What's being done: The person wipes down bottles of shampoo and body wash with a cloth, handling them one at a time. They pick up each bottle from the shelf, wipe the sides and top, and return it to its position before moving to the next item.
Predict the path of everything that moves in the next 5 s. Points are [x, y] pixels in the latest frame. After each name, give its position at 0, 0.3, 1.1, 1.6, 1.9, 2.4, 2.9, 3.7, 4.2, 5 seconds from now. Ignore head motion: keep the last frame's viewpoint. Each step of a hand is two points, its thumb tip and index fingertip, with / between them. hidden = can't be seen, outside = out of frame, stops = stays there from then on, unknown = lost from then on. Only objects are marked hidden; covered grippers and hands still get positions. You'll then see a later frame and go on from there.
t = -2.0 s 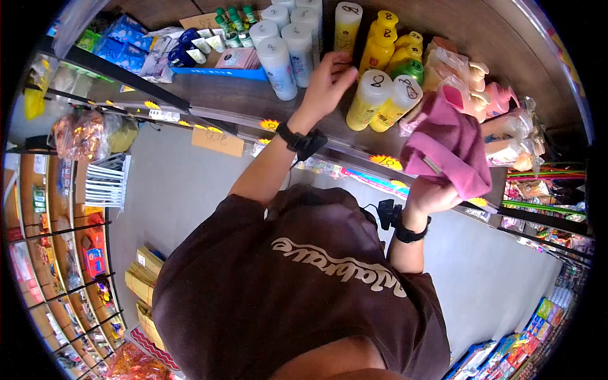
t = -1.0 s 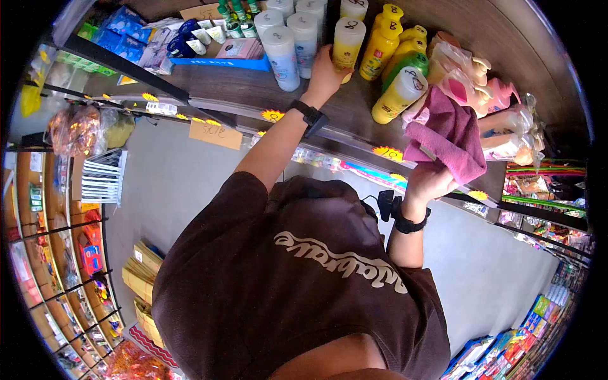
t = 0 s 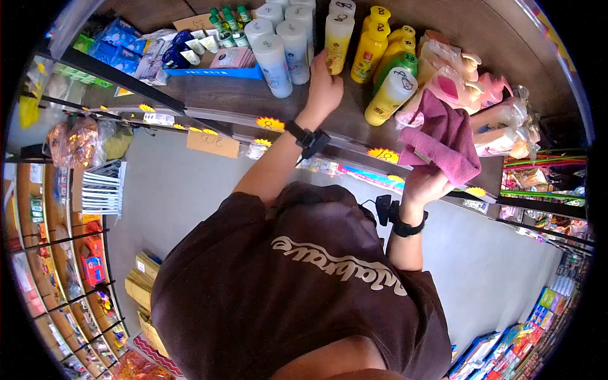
pink cleaning cloth: [449, 136] [452, 137] [441, 136] [434, 136] [433, 134] [439, 137] [450, 148] [408, 134] [390, 129] [345, 137]
pale yellow bottle with white cap: [337, 42] [341, 25] stops
pale yellow bottle with white cap: [390, 96] [394, 91] [337, 63] [333, 56] stops
bright yellow bottle with round cap: [370, 50] [370, 50] [370, 50] [370, 50] [370, 50] [374, 41] [369, 47] [385, 113] [378, 113] [349, 75]
left hand: [340, 76]/[327, 49] [390, 111]/[374, 75] [339, 87]/[322, 62] [335, 80]/[320, 58] [334, 81]/[319, 59] [379, 61]/[370, 35] [380, 58]/[364, 33] [391, 139]/[376, 104] [361, 158]/[357, 104] [308, 106]/[319, 85]

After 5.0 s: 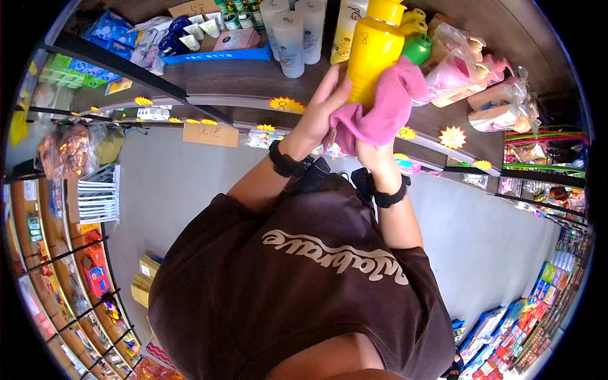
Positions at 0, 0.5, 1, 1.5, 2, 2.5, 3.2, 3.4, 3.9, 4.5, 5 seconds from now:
pink cleaning cloth: [385, 109] [371, 106] [398, 104] [441, 109] [453, 105] [465, 104] [458, 104] [461, 99] [453, 102] [462, 101] [469, 105]
bright yellow bottle with round cap: [373, 52] [345, 55] [384, 51] [389, 65] [450, 69] [440, 87] [432, 87] [428, 91] [434, 86] [430, 101] [432, 102]
left hand: [350, 78]/[353, 59] [320, 57]/[348, 55] [364, 65]/[371, 51] [372, 52]/[381, 43] [434, 117]/[436, 66] [428, 124]/[427, 77] [422, 119]/[417, 83] [420, 121]/[414, 84] [426, 118]/[413, 81] [412, 119]/[408, 87] [414, 126]/[408, 90]
right hand: [348, 113]/[367, 83] [350, 107]/[373, 64] [361, 108]/[386, 69] [391, 115]/[404, 85] [444, 89]/[454, 76] [470, 89]/[472, 76] [463, 94]/[462, 74] [463, 91]/[463, 73] [455, 94]/[452, 74] [465, 96]/[456, 74] [455, 103]/[464, 77]

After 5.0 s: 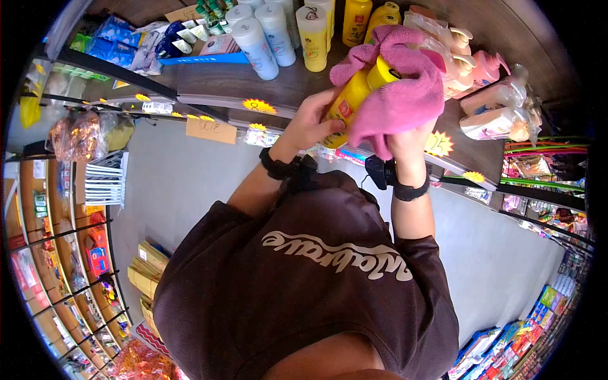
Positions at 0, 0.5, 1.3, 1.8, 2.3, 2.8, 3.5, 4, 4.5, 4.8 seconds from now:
pink cleaning cloth: [404, 95] [401, 116] [361, 113] [360, 109] [397, 102] [430, 117] [417, 116] [392, 106] [407, 110] [404, 123]
bright yellow bottle with round cap: [355, 95] [363, 94] [325, 58] [341, 65] [305, 59] [303, 53] stops
green shampoo bottle: [384, 41] [384, 41] [384, 41] [384, 41] [384, 41] [384, 41] [359, 57] [365, 80] [377, 94] [375, 107]
left hand: [348, 125]/[354, 87] [348, 129]/[349, 88] [296, 54]/[315, 38] [340, 98]/[331, 62] [319, 73]/[294, 52] [342, 76]/[323, 53] [363, 60]/[348, 40] [373, 110]/[362, 68] [359, 121]/[355, 89] [353, 124]/[360, 109]
right hand: [382, 93]/[397, 61] [359, 119]/[381, 80] [343, 106]/[354, 78] [344, 97]/[347, 82] [433, 131]/[422, 101] [449, 139]/[450, 109] [389, 122]/[403, 101] [369, 103]/[375, 86] [416, 87]/[424, 76] [394, 110]/[399, 94]

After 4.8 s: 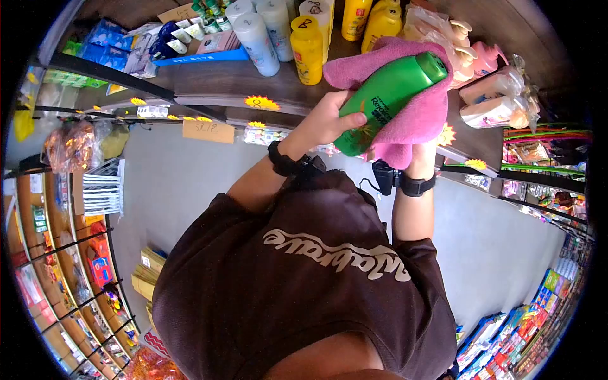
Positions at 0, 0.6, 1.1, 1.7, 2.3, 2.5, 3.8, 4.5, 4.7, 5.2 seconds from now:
pink cleaning cloth: [416, 114] [389, 101] [339, 118] [395, 106] [466, 127] [474, 131] [406, 108] [398, 88] [405, 102] [434, 116]
green shampoo bottle: [387, 100] [388, 69] [318, 52] [397, 82] [389, 83] [398, 89] hidden hidden hidden hidden
yellow oval shampoo bottle: [382, 28] [382, 28] [382, 28] [382, 28] [382, 28] [382, 28] [362, 47] [360, 86] [378, 80] [417, 86]
left hand: [367, 117]/[371, 102] [353, 132]/[350, 86] [288, 71]/[301, 46] [360, 121]/[371, 99] [385, 98]/[377, 69] [391, 103]/[386, 75] [360, 50]/[339, 26] [365, 102]/[356, 67] [379, 102]/[367, 62] [410, 109]/[396, 60]
right hand: [407, 102]/[409, 86] [396, 84]/[399, 73] [301, 114]/[339, 80] [391, 97]/[404, 82] [482, 144]/[476, 120] [488, 152]/[483, 126] [373, 91]/[406, 61] [380, 82]/[399, 62] [383, 89]/[404, 63] [407, 97]/[444, 69]

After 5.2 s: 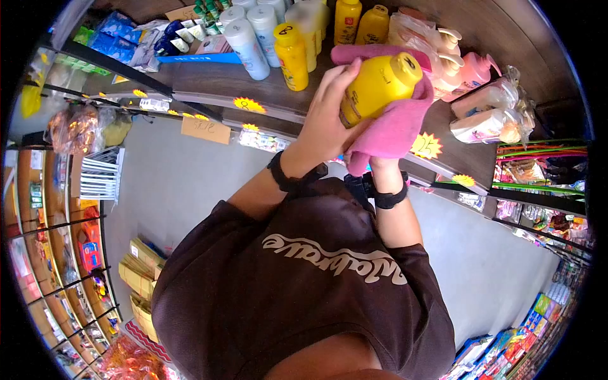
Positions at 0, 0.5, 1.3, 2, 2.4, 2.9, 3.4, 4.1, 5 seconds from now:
pink cleaning cloth: [397, 119] [423, 122] [402, 146] [368, 134] [429, 143] [433, 135] [434, 128] [439, 128] [378, 110]
yellow oval shampoo bottle: [378, 87] [444, 108] [445, 145] [354, 102] [335, 88] [360, 86] [374, 85] stops
yellow oval shampoo bottle: [372, 26] [372, 26] [372, 26] [372, 26] [372, 26] [372, 26] [372, 26] [370, 33] [344, 82]
left hand: [374, 112]/[357, 62] [397, 147]/[386, 103] [385, 120]/[367, 77] [343, 112]/[326, 71] [340, 96]/[328, 65] [365, 103]/[356, 71] [377, 72]/[369, 48] [379, 34]/[361, 16] [354, 99]/[332, 64]
right hand: [366, 97]/[413, 71] [395, 118]/[413, 93] [370, 142]/[390, 105] [339, 126]/[360, 93] [420, 142]/[443, 127] [430, 135]/[449, 121] [429, 125]/[448, 110] [435, 131]/[454, 116] [351, 100]/[367, 76]

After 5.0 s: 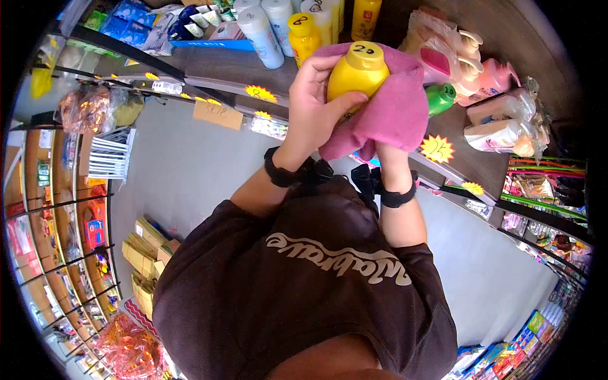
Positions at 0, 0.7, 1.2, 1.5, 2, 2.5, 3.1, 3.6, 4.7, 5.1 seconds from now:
pink cleaning cloth: [391, 109] [409, 148] [403, 128] [368, 117] [376, 97] [362, 101] [391, 92] [364, 109] [395, 105] [385, 103]
yellow oval shampoo bottle: [357, 78] [381, 94] [391, 65] [350, 65] [327, 92] [363, 61] [350, 69] [360, 64] [367, 76] [387, 68]
left hand: [366, 97]/[345, 59] [388, 105]/[366, 65] [376, 124]/[349, 61] [317, 114]/[343, 88] [299, 124]/[335, 105] [333, 111]/[333, 69] [335, 109]/[326, 62] [335, 100]/[327, 63] [343, 116]/[340, 74] [350, 118]/[348, 81]
right hand: [363, 97]/[382, 73] [376, 118]/[400, 82] [383, 101]/[396, 81] [333, 110]/[363, 70] [364, 75]/[370, 59] [333, 89]/[359, 64] [400, 78]/[400, 58] [343, 85]/[368, 59] [365, 89]/[394, 70] [364, 89]/[404, 73]

